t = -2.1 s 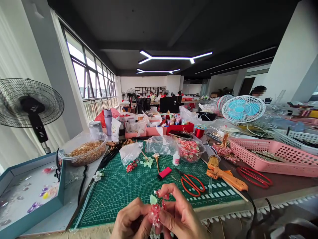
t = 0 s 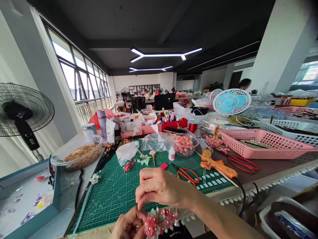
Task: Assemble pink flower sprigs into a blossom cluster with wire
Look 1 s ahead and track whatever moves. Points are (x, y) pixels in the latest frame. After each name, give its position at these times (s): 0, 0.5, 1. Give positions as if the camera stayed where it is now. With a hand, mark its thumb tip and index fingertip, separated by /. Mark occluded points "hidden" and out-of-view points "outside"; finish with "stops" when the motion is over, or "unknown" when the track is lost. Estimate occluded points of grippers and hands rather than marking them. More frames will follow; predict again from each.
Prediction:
right hand: (136, 208)/(137, 206) (129, 209)/(130, 209) (148, 198)/(151, 197)

